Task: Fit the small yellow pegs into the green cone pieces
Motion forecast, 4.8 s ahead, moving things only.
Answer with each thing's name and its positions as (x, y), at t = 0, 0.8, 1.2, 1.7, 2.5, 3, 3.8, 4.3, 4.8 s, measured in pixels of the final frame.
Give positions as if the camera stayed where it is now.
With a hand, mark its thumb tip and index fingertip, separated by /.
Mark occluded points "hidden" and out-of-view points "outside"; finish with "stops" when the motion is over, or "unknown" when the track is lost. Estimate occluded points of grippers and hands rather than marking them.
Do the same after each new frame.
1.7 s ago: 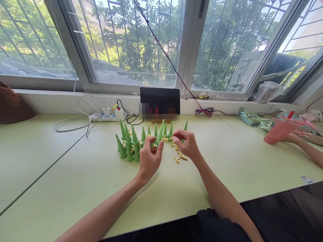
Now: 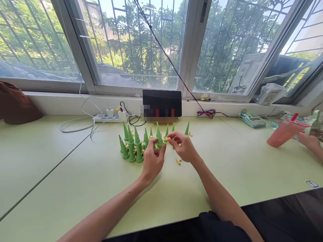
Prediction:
right hand: (168, 139)/(167, 140) (169, 139)/(170, 142) (169, 139)/(170, 143) (169, 137)/(174, 146) (169, 140)/(170, 143) (169, 138)/(171, 144) (169, 139)/(171, 145) (168, 140)/(170, 146) (167, 141)/(168, 142)

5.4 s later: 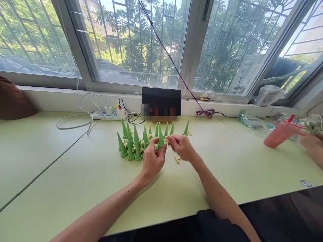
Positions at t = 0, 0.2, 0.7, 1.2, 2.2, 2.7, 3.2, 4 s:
right hand: (168, 137)/(172, 146) (166, 140)/(167, 141) (168, 137)/(173, 147) (167, 140)/(168, 142) (167, 137)/(174, 148) (167, 141)/(168, 144) (168, 140)/(174, 148) (167, 142)/(167, 145)

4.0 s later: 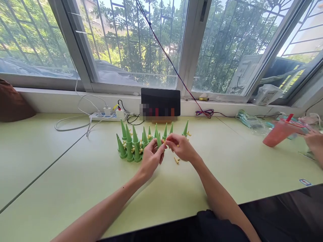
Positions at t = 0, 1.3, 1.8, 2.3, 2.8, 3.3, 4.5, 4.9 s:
right hand: (166, 142)/(167, 145) (166, 143)/(168, 149) (166, 142)/(169, 151) stops

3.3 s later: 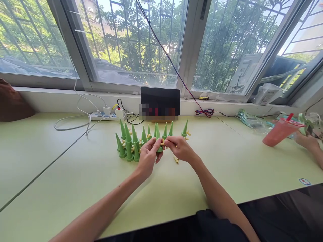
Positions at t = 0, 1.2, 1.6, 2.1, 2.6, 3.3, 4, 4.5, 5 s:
green plastic cone: (158, 138) (159, 137) (159, 137) (161, 137) (163, 138) (162, 139) (142, 131) (138, 132) (141, 135)
left hand: (162, 139)/(162, 146) (163, 140)/(163, 147) (164, 141)/(163, 147) (162, 139)/(166, 147) (163, 139)/(165, 148) (168, 145)/(165, 147) (147, 132)/(145, 139) (142, 133)/(143, 135) (145, 134)/(144, 137)
right hand: (165, 142)/(169, 150) (166, 141)/(170, 149) (166, 141)/(170, 150) (160, 148)/(170, 152) (158, 149)/(169, 153) (170, 134)/(173, 142) (172, 132)/(174, 142) stops

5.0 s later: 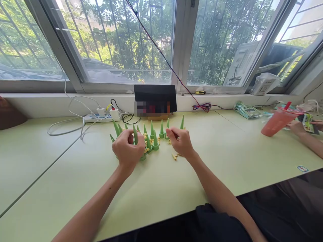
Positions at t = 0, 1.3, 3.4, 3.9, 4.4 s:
green plastic cone: (135, 135) (138, 137) (137, 143) stops
right hand: (167, 130)/(171, 140) (166, 131)/(170, 141) (160, 110)/(162, 110) (154, 107)/(155, 107) (162, 109)/(163, 111)

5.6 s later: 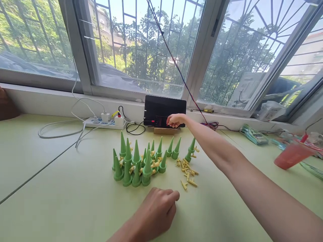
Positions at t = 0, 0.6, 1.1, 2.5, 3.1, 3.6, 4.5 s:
left hand: (168, 202)/(170, 210) (168, 200)/(171, 209) (167, 193)/(173, 199) (174, 184)/(178, 188) (176, 190)/(180, 196) (173, 183)/(177, 187) (170, 184)/(172, 188)
right hand: (167, 126)/(168, 125) (171, 119)/(171, 119) (180, 148)/(179, 152) (175, 147)/(175, 146) (176, 146)/(174, 146) (177, 148)/(175, 149) (163, 160)/(162, 156)

